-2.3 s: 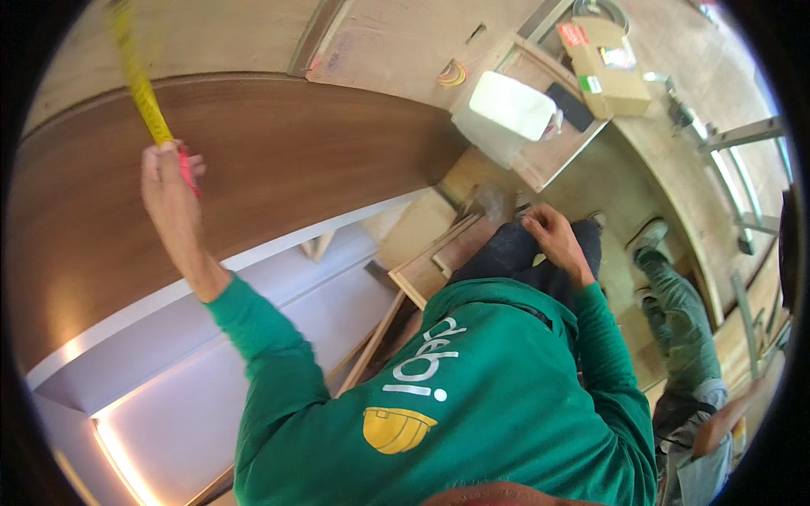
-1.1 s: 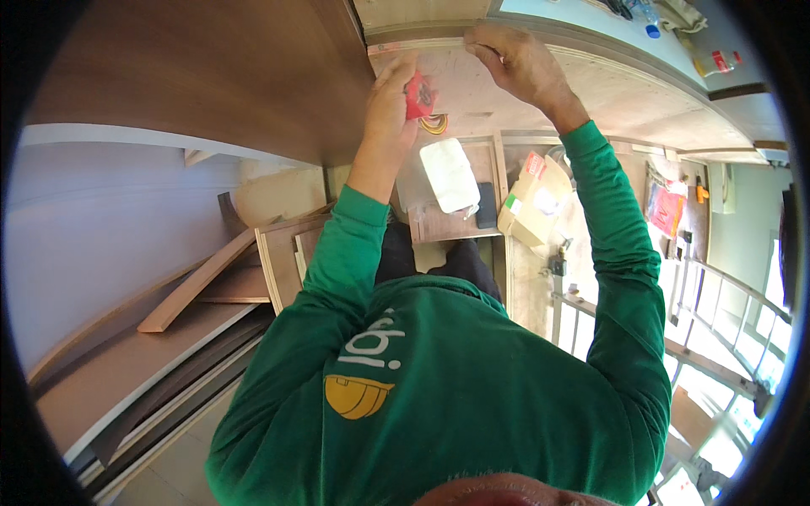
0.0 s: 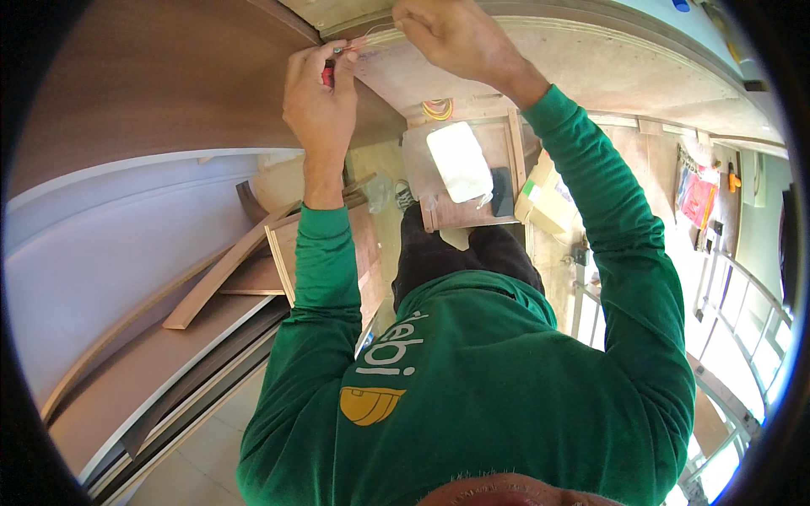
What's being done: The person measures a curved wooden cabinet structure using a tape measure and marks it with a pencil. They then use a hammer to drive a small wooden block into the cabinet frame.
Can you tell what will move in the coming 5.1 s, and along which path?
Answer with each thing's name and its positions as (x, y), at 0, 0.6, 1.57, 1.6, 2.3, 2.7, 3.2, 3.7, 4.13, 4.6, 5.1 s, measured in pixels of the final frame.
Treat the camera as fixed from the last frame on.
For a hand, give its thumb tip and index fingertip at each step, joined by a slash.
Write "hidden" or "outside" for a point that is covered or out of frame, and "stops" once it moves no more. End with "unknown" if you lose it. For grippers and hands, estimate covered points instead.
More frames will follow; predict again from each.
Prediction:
red tape measure: (329, 73) (317, 77) (313, 84) (313, 83) (387, 111) (380, 91) (336, 97) (333, 106) (332, 114) (330, 122) (313, 81)
left hand: (356, 54)/(342, 49) (339, 54)/(331, 49) (340, 58)/(332, 56) (341, 57)/(332, 55) (354, 70)/(370, 62) (352, 48)/(362, 42) (301, 66)/(312, 67) (381, 94)/(376, 103) (401, 120)/(401, 115) (331, 97)/(333, 91) (343, 56)/(332, 50)
right hand: (408, 18)/(412, 18) (403, 20)/(406, 18) (389, 21)/(392, 18) (387, 20)/(390, 17) (374, 30)/(381, 26) (376, 33)/(380, 31) (358, 44)/(374, 36) (365, 53)/(372, 43) (354, 46)/(365, 42) stops

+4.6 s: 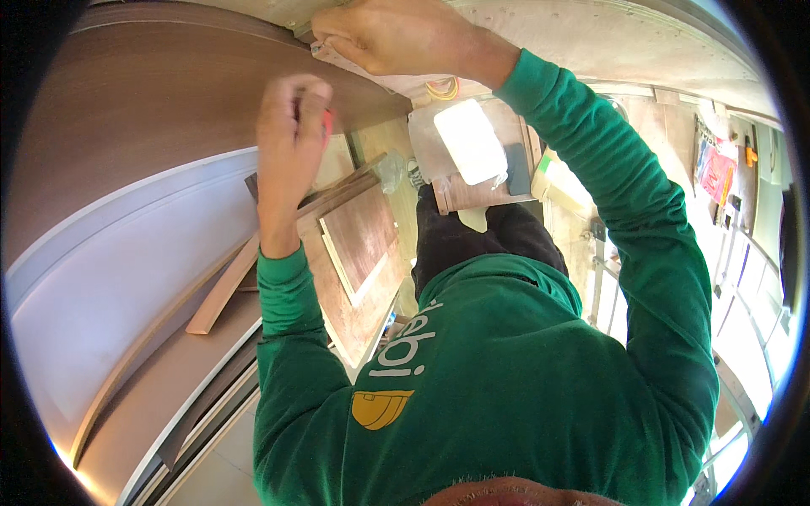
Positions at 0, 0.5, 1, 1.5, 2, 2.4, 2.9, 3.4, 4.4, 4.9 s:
red tape measure: (325, 123) (300, 81) (301, 83) (303, 81) (306, 84) (312, 128) (424, 241) (104, 187) outside outside
left hand: (322, 96)/(325, 88) (330, 49)/(317, 44) (327, 49)/(314, 46) (326, 50)/(317, 45) (325, 51)/(312, 47) (293, 87)/(284, 87) (454, 222)/(423, 189) (152, 143)/(141, 130) outside outside
right hand: (334, 39)/(350, 34) (339, 35)/(350, 28) (338, 37)/(342, 29) (337, 38)/(340, 30) (340, 46)/(338, 30) (454, 22)/outside (440, 234)/(436, 225) (399, 188)/(379, 172) (436, 226)/(430, 226) (433, 222)/(428, 220)

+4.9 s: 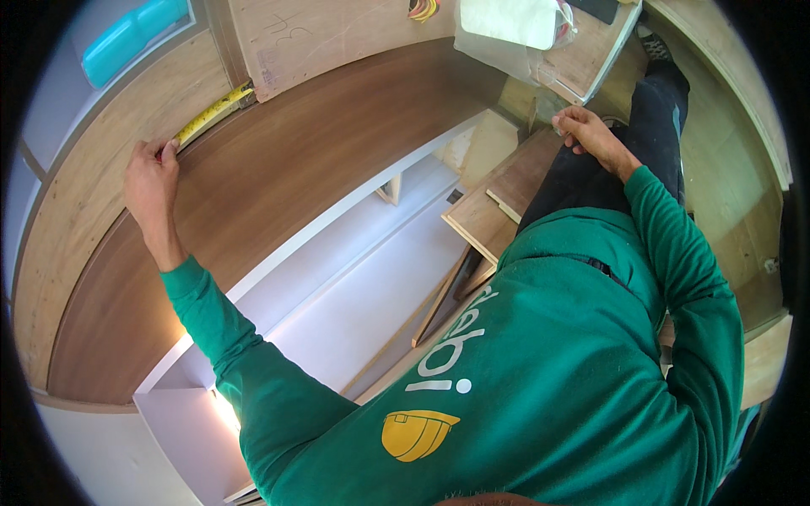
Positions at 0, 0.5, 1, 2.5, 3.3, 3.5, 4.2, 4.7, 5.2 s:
red tape measure: (159, 154) (263, 209) (318, 95) (299, 100) (298, 96) (300, 97) (296, 102) (297, 103) (371, 96)
left hand: (171, 140)/(164, 146) (222, 216)/(239, 205) (268, 90)/(286, 82) (269, 89)/(276, 92) (272, 90)/(273, 92) (275, 90)/(274, 92) (268, 93)/(271, 92) (267, 90)/(271, 89) (321, 117)/(349, 91)
right hand: (555, 119)/(558, 124) (401, 34)/(385, 19) (255, 31)/(245, 41) (253, 73)/(252, 69) (261, 85)/(260, 79) (259, 85)/(258, 78) (259, 82)/(259, 76) (251, 86)/(248, 77) (374, 98)/(354, 66)

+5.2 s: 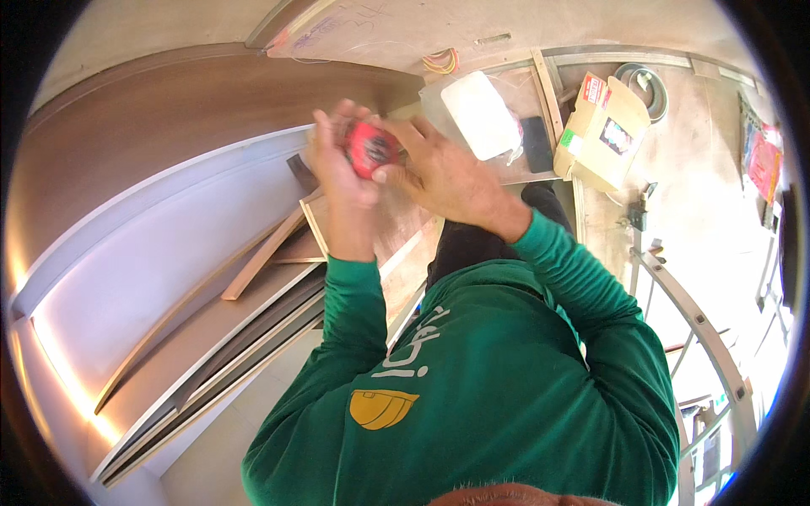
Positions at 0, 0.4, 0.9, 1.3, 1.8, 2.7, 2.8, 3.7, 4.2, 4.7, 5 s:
red tape measure: (372, 149) (390, 209) (400, 247) (196, 187) (103, 87) (108, 77) (107, 80) (96, 76) stops
left hand: (306, 115)/(344, 106) (398, 180)/(394, 183) (427, 278)/(402, 213) (229, 179)/(218, 171) (131, 78)/(102, 82) (153, 50)/(124, 72) (154, 50)/(126, 73) (146, 47)/(118, 68) (144, 45)/(116, 63) (137, 45)/(114, 62) (138, 42)/(112, 60)
right hand: (386, 173)/(387, 122) (408, 223)/(401, 201) (412, 249)/(408, 245) (416, 217)/(406, 207) (457, 255)/(457, 256) (459, 252)/(459, 251) (459, 252)/(459, 251) (453, 255)/(452, 256) stops

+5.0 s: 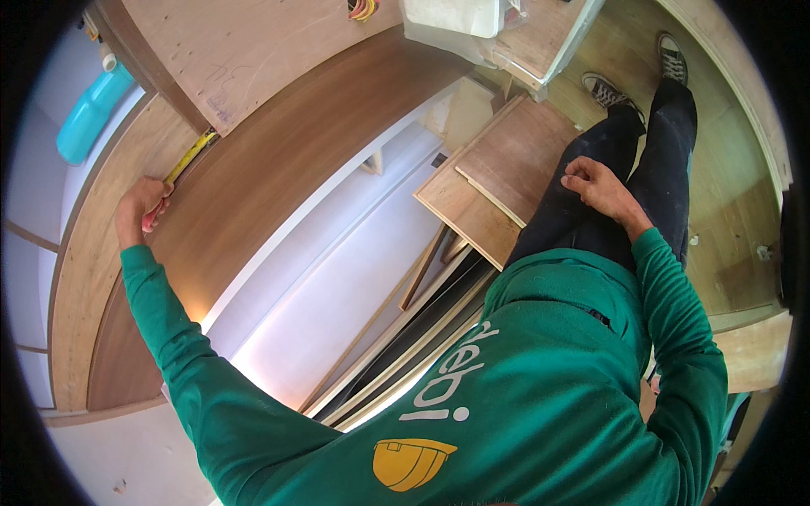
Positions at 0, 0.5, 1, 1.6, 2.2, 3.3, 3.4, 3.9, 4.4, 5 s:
red tape measure: (153, 215) (152, 218) (151, 219) (198, 203) (227, 140) (584, 116) (597, 127) (601, 122) (607, 138) (615, 127)
left hand: (168, 187)/(160, 204) (168, 189)/(162, 205) (167, 188)/(159, 205) (175, 186)/(190, 185) (218, 129)/(222, 126) (593, 110)/(588, 107) (612, 129)/(607, 125) (617, 121)/(611, 116) (619, 137)/(618, 131) (626, 125)/(620, 121)
right hand: (566, 180)/(570, 177) (565, 181)/(570, 180) (564, 181)/(569, 180) (593, 155)/(601, 153) (648, 137)/(652, 133) (698, 166)/(720, 158) (695, 174)/(726, 162) (717, 154)/(749, 137) (723, 145)/(750, 126) (725, 148)/(751, 134)

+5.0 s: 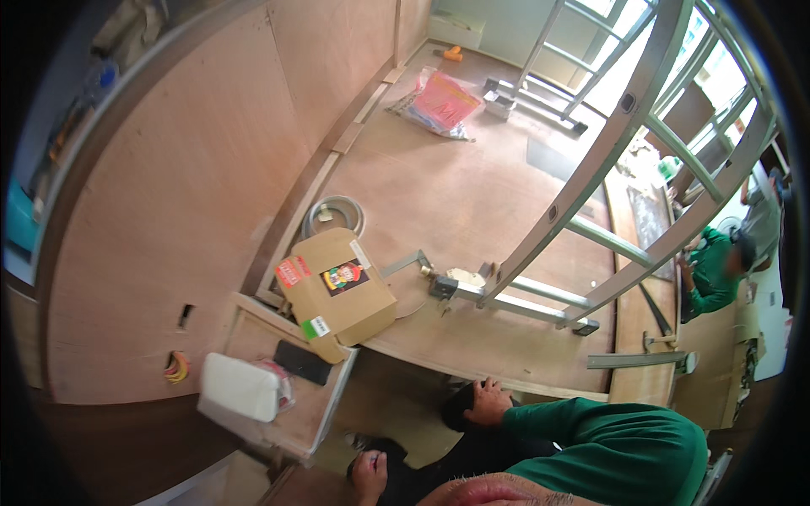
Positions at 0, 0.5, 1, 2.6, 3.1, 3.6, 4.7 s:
red tape measure: (375, 462) (238, 361) hidden hidden hidden hidden (419, 391)
left hand: (382, 456)/(377, 456) (255, 340)/(227, 324) (114, 166)/(91, 149) unknown
right hand: (464, 413)/(479, 384) (492, 426)/(494, 419) (501, 430)/(496, 431) unknown

